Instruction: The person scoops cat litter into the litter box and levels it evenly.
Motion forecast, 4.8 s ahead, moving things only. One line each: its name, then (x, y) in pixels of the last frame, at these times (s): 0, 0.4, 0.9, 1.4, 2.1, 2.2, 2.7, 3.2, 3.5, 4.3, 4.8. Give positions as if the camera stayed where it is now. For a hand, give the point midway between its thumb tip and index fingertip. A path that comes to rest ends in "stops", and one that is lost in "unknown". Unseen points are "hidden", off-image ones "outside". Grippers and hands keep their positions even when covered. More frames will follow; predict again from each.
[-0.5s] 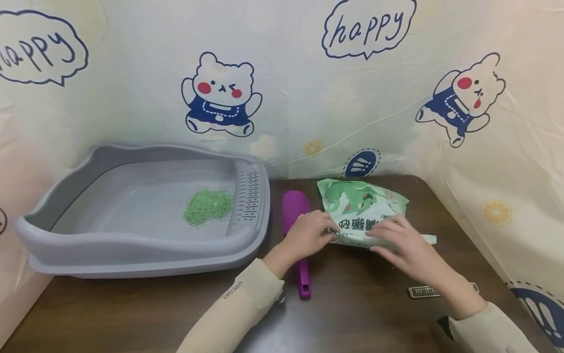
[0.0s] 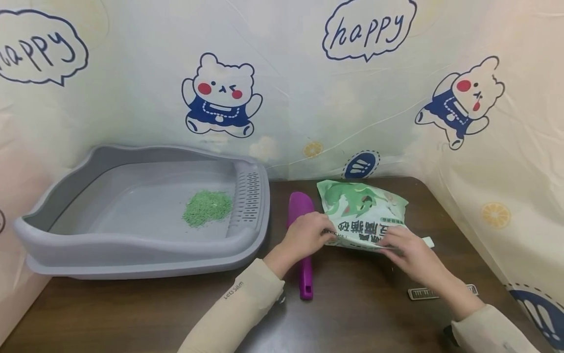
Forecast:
black and white piano-pattern bag clip: (438, 292) (438, 292) (438, 292) (438, 292) (438, 292) (440, 291) (433, 287) (420, 278) (420, 272) (423, 255) (427, 244)
right hand: (368, 249) (392, 248) (410, 245) (419, 246) (433, 278) (434, 281) (437, 282) (423, 277) (426, 275) (433, 263) (436, 254)

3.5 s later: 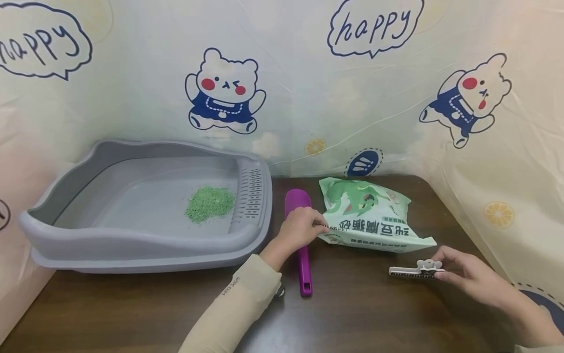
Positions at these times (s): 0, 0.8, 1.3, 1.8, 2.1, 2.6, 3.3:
black and white piano-pattern bag clip: (423, 271) (427, 254) (431, 244) (425, 242) (416, 242) (408, 238) (392, 235)
right hand: (427, 274) (436, 262) (439, 252) (426, 247) (418, 247) (410, 246) (391, 243)

